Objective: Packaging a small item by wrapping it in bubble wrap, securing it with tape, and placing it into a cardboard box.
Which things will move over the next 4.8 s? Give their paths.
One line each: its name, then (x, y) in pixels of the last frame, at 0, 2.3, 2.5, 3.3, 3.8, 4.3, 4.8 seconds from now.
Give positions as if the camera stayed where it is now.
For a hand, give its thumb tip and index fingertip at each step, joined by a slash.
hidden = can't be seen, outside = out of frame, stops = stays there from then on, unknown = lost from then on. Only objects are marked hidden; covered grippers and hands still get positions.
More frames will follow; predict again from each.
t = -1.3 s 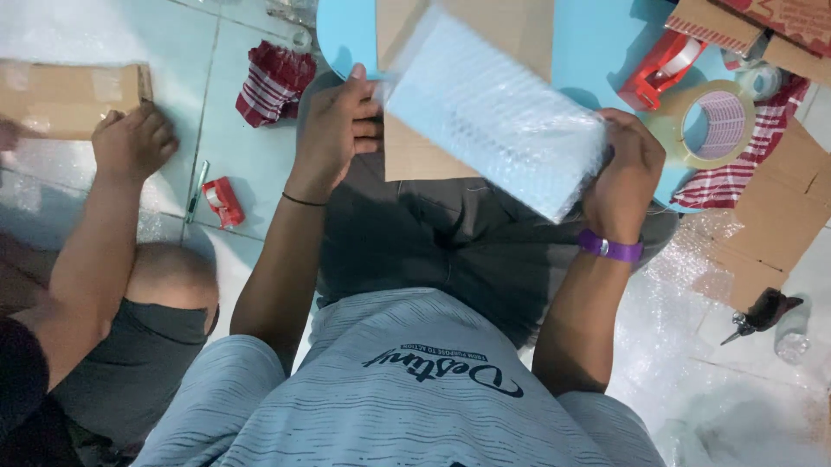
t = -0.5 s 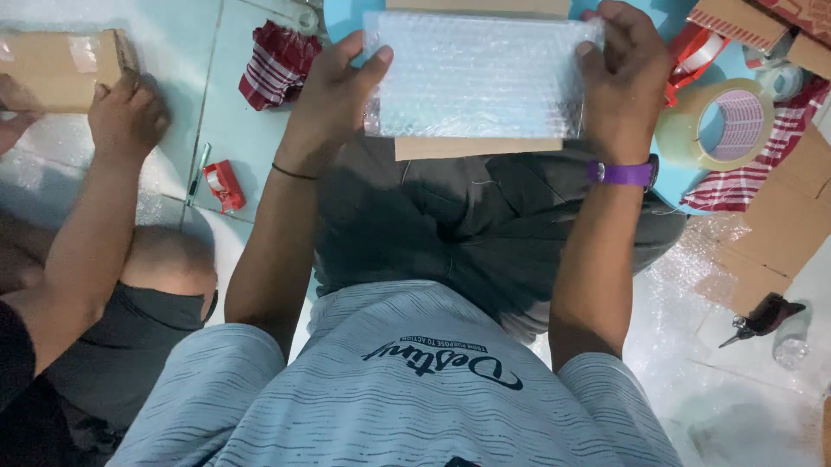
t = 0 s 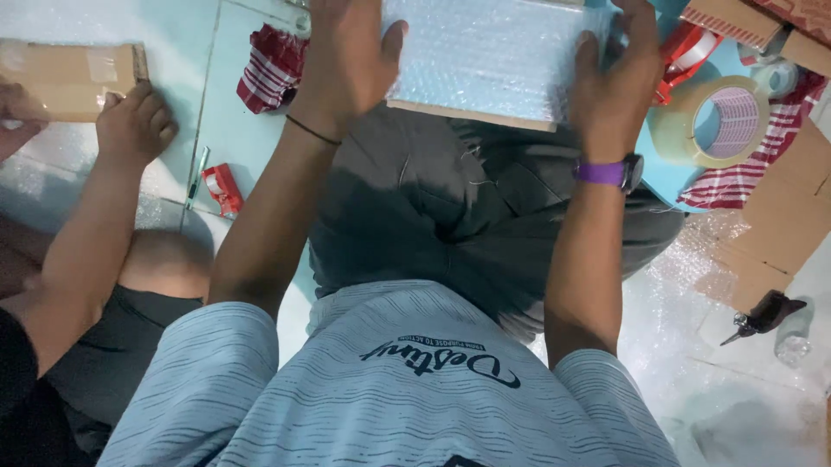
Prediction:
bubble-wrapped flat blue item: (487, 58) outside outside (416, 100) (443, 103) (459, 85) (543, 3)
cardboard sheet with red print: (474, 117) (478, 13) (439, 33) (467, 46) (510, 34) (509, 19) outside
right hand: (590, 45)/(610, 1) (499, 31)/outside (472, 60)/(529, 11) (545, 103)/(545, 64) (533, 72)/(541, 55) (504, 79)/(514, 55) (555, 55)/(574, 33)

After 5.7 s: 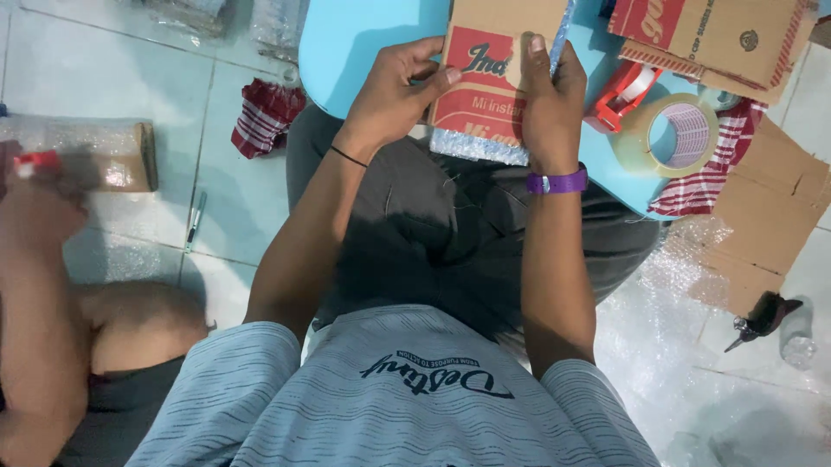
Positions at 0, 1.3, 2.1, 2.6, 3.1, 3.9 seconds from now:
bubble-wrapped flat blue item: (483, 143) (512, 69) (501, 86) (487, 82) (471, 76) (482, 90)
cardboard sheet with red print: (496, 67) (472, 48) (400, 86) (443, 123) (464, 122) (458, 124)
left hand: (454, 77)/(463, 34) (458, 94)/(448, 19) (350, 67)/(355, 80) (397, 102)/(409, 107) (391, 95)/(367, 100) (400, 103)/(378, 71)
right hand: (538, 39)/(522, 51) (549, 46)/(536, 70) (553, 25)/(553, 35) unknown

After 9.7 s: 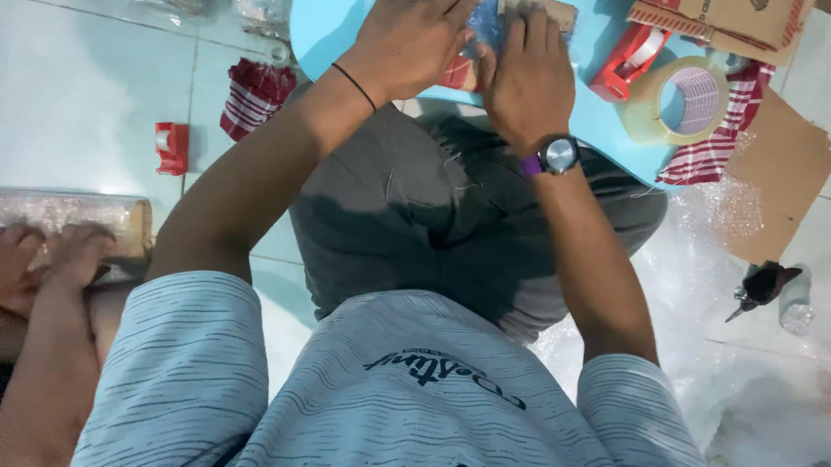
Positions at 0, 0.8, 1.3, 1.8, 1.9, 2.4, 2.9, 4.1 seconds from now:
bubble-wrapped flat blue item: (483, 29) (460, 75) (486, 48) (475, 48) (473, 46) (472, 30) (458, 30) hidden
cardboard sheet with red print: (467, 65) (473, 88) (510, 92) (535, 61) (533, 60) (410, 39) (394, 32) (456, 23)
left hand: (476, 32)/outside (428, 29)/(453, 19) (448, 39)/outside (456, 9)/outside outside outside outside outside
right hand: (480, 45)/(508, 32) (485, 30)/outside (568, 35)/outside (552, 60)/(569, 25) (557, 53)/(571, 18) (478, 54)/(521, 38) (483, 40)/(522, 20) (544, 22)/(544, 13)

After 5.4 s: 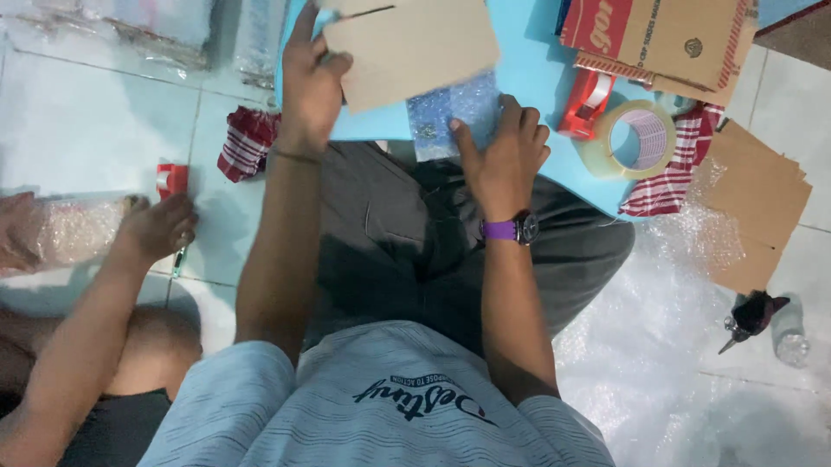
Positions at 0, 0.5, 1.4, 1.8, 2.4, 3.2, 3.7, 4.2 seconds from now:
bubble-wrapped flat blue item: (454, 114) (413, 127) (413, 222) (429, 69) (433, 43) (442, 30) (431, 37) (427, 56)
cardboard sheet with red print: (409, 45) (465, 49) (439, 56) (452, 131) (452, 131) (415, 71) (418, 86) (405, 97)
left hand: (349, 49)/outside (416, 42)/outside (395, 54)/(403, 4) (345, 35)/(351, 8) (385, 45)/(394, 7) (401, 60)/(402, 33) (396, 80)/(402, 52) (409, 18)/(398, 2)
right hand: (454, 124)/(503, 100) (433, 156)/(432, 179) (362, 290)/(363, 273) (363, 117)/(367, 136) (429, 133)/(438, 95) (453, 72)/(450, 66) (450, 90)/(453, 80) (444, 96)/(454, 89)

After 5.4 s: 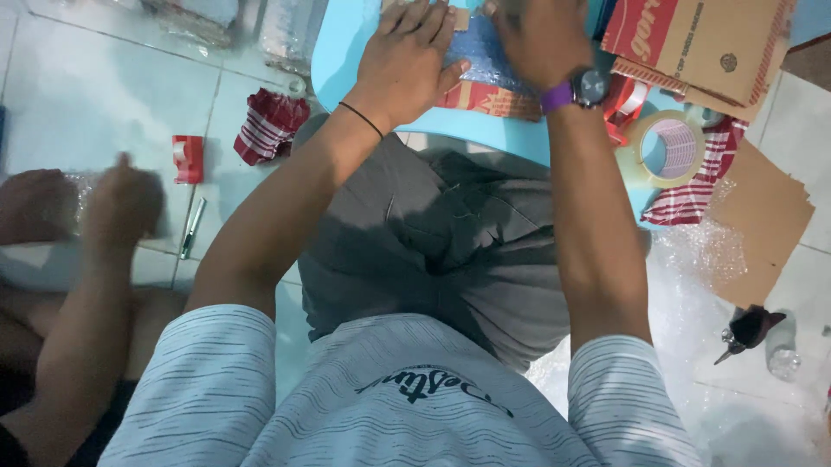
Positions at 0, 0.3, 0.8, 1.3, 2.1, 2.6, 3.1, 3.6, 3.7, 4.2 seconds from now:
bubble-wrapped flat blue item: (478, 54) (469, 47) (470, 73) (461, 103) (485, 86) (491, 89) (504, 86) (507, 70) (507, 71) (500, 77)
cardboard sheet with red print: (480, 93) (460, 91) (481, 105) (480, 117) (453, 96) (463, 100) (479, 116) (500, 129) (494, 124) (538, 80)
left hand: (467, 65)/(456, 12) (467, 60)/(456, 3) (469, 104)/(446, 36) (436, 73)/(447, 29) (453, 90)/(466, 61) (462, 101)/(473, 59) (491, 129)/(501, 42) (500, 134)/(495, 50) (497, 128)/(494, 52) (497, 116)/(482, 54)

